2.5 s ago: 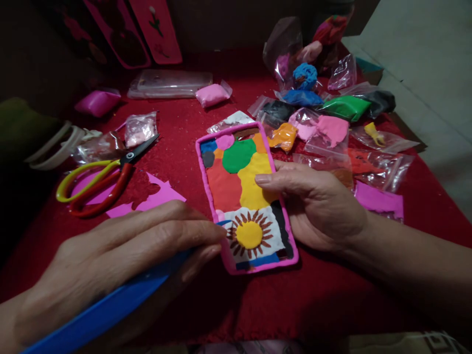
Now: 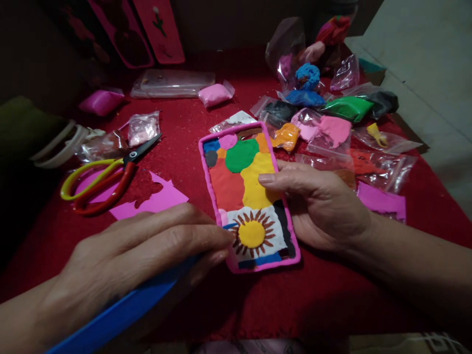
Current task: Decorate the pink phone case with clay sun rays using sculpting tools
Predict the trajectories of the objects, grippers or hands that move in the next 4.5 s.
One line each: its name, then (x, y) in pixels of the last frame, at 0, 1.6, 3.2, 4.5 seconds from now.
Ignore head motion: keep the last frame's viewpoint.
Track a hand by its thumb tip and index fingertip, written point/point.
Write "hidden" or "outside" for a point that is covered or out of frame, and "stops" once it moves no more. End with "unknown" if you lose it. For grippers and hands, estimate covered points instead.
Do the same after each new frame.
pink phone case with clay sun design: (249, 197) (252, 193) (328, 101) (257, 187)
blue sculpting tool: (144, 293) (44, 197) (180, 176) (180, 176)
left hand: (208, 248)/(238, 244) (171, 192)/(181, 194) (291, 226)/(282, 222) unknown
right hand: (256, 181)/(259, 175) (266, 174)/(264, 162) (392, 47)/(365, 38) (277, 164)/(260, 151)

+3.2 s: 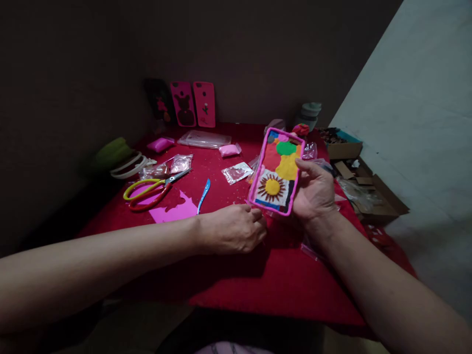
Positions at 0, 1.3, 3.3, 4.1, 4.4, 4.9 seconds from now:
pink phone case with clay sun design: (277, 171) (242, 206) (237, 208) stops
left hand: (261, 236)/(256, 234) (194, 238)/(214, 215) unknown
right hand: (295, 159)/(288, 153) (253, 196)/(245, 188) (247, 202)/(243, 197) stops

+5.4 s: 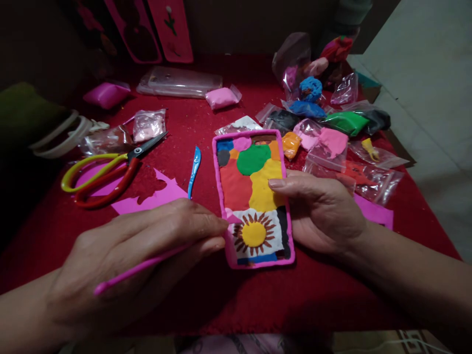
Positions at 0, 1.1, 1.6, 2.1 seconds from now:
pink sculpting tool: (164, 256) (160, 257) (157, 259) (155, 261)
right hand: (268, 187)/(260, 179) (267, 186)/(258, 180) (266, 185)/(251, 175) (267, 187)/(261, 181)

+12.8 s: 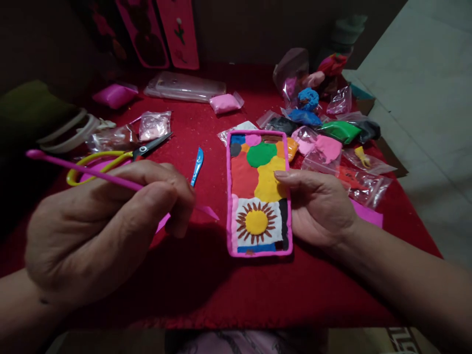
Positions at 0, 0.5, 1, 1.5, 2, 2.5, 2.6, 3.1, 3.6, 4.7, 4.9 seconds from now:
pink phone case with clay sun design: (259, 193) (258, 193) (257, 189) (254, 190) (255, 191) (254, 192) (254, 192) (253, 193) (254, 196) (254, 201) (256, 201)
pink sculpting tool: hidden (150, 172) (161, 175) (172, 178) (166, 171) (165, 166) (166, 166) (170, 170) stops
right hand: (275, 175)/(270, 164) (274, 174)/(262, 160) (279, 170)/(271, 164) (279, 172)/(273, 168) (278, 174)/(276, 170) (278, 175)/(275, 171) (278, 175)/(276, 172) (278, 175)/(272, 169) (259, 205)/(254, 177) (254, 208)/(250, 180) (253, 211)/(250, 179)

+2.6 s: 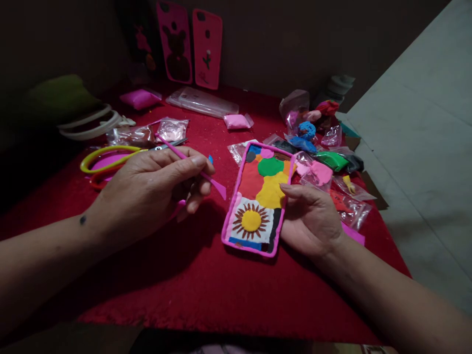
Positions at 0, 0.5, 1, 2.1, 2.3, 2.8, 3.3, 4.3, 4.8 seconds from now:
pink phone case with clay sun design: (259, 200) (259, 200) (260, 202) (259, 207) (261, 207) (260, 206) (259, 200) (240, 182) (248, 183)
pink sculpting tool: (192, 165) (196, 169) (197, 170) (196, 169) (195, 169) (197, 170) (193, 161) (185, 145) (200, 153)
left hand: (209, 163)/(212, 175) (215, 169)/(214, 183) (218, 174)/(216, 189) (215, 173)/(213, 191) stops
right hand: (281, 187)/(280, 185) (281, 187)/(277, 182) (264, 210)/(261, 186) (259, 213)/(257, 188) (259, 214)/(257, 187) (264, 204)/(260, 184) (279, 184)/(270, 172) (282, 179)/(284, 175) (271, 182)/(256, 168)

